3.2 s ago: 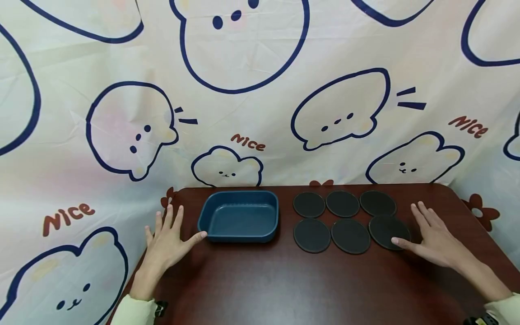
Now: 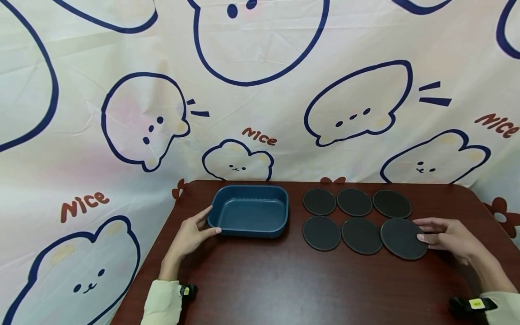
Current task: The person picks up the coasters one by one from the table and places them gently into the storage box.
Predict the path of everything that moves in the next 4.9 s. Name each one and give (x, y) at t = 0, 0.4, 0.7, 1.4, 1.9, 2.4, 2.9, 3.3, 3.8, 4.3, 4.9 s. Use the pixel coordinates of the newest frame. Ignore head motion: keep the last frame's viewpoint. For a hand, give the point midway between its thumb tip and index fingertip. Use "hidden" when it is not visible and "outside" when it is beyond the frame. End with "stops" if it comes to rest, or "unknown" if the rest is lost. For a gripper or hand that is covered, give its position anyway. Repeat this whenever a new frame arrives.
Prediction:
round black coaster: (404, 238) (403, 233) (398, 227) (386, 222) (378, 219) (362, 214) (349, 211) (338, 210) (325, 210) (313, 209) (297, 204)
right hand: (410, 230) (408, 227) (404, 223) (393, 218) (386, 215) (370, 209) (356, 205) (346, 205) (333, 203) (321, 201) (305, 198)

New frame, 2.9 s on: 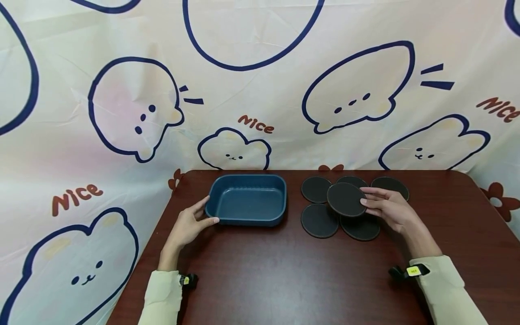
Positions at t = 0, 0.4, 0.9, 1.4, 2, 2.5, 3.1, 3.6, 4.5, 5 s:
round black coaster: (347, 200) (336, 200) (323, 200) (311, 198) (295, 194) (282, 195) (269, 194) (261, 193) (259, 196) (259, 198)
right hand: (354, 194) (344, 194) (331, 192) (319, 191) (303, 187) (290, 187) (276, 186) (268, 185) (264, 187) (263, 188)

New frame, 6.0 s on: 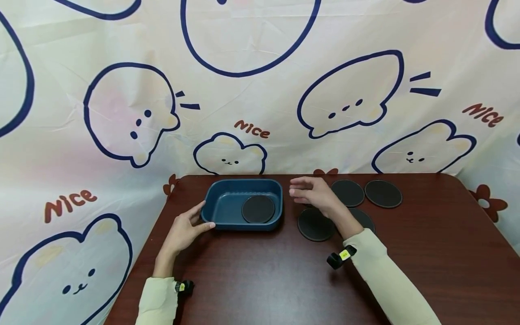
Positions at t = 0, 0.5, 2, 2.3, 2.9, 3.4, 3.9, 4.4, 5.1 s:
round black coaster: (383, 194) (383, 194) (383, 194) (383, 194) (383, 194) (383, 194) (387, 197) (392, 200) (386, 197)
right hand: (285, 186) (312, 183) (377, 181) (384, 177) (381, 185) (383, 188) (392, 189) (399, 191) (392, 193)

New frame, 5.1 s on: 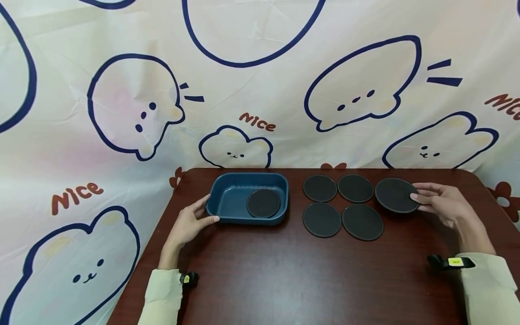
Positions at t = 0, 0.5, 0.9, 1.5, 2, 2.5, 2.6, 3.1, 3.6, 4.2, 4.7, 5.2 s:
round black coaster: (397, 195) (392, 197) (385, 195) (372, 193) (359, 190) (341, 187) (338, 186) (322, 186) (308, 190) (293, 191) (283, 192) (275, 192)

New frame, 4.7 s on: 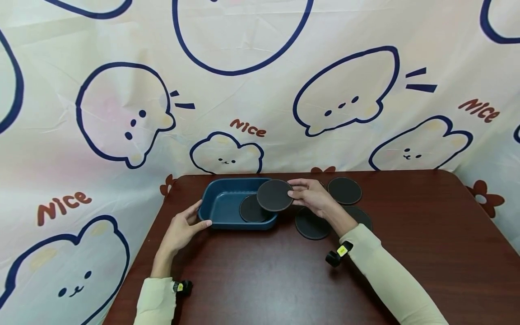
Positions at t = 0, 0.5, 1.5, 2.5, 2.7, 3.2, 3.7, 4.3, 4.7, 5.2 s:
round black coaster: (275, 196) (267, 196) (256, 199) (254, 201) (257, 203) (260, 209) stops
right hand: (283, 187) (273, 187) (263, 189) (258, 191) (258, 191) (269, 185) (305, 181) (336, 175) (341, 174) (346, 172)

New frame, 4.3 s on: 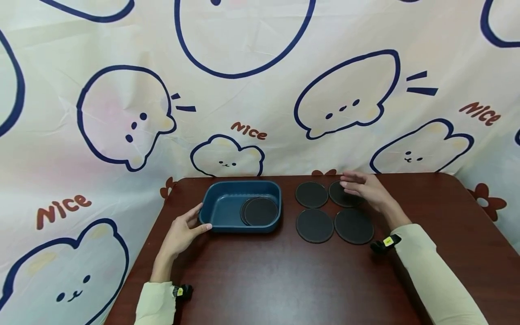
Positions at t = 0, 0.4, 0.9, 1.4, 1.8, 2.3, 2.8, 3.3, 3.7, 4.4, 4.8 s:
round black coaster: (345, 194) (345, 194) (345, 194) (345, 194) (345, 194) (347, 192) (353, 192) (356, 192) (350, 194) (340, 197) (328, 197)
right hand: (337, 178) (342, 177) (347, 175) (340, 186) (340, 189) (345, 184) (355, 183) (361, 185) (356, 188) (347, 191) (335, 190)

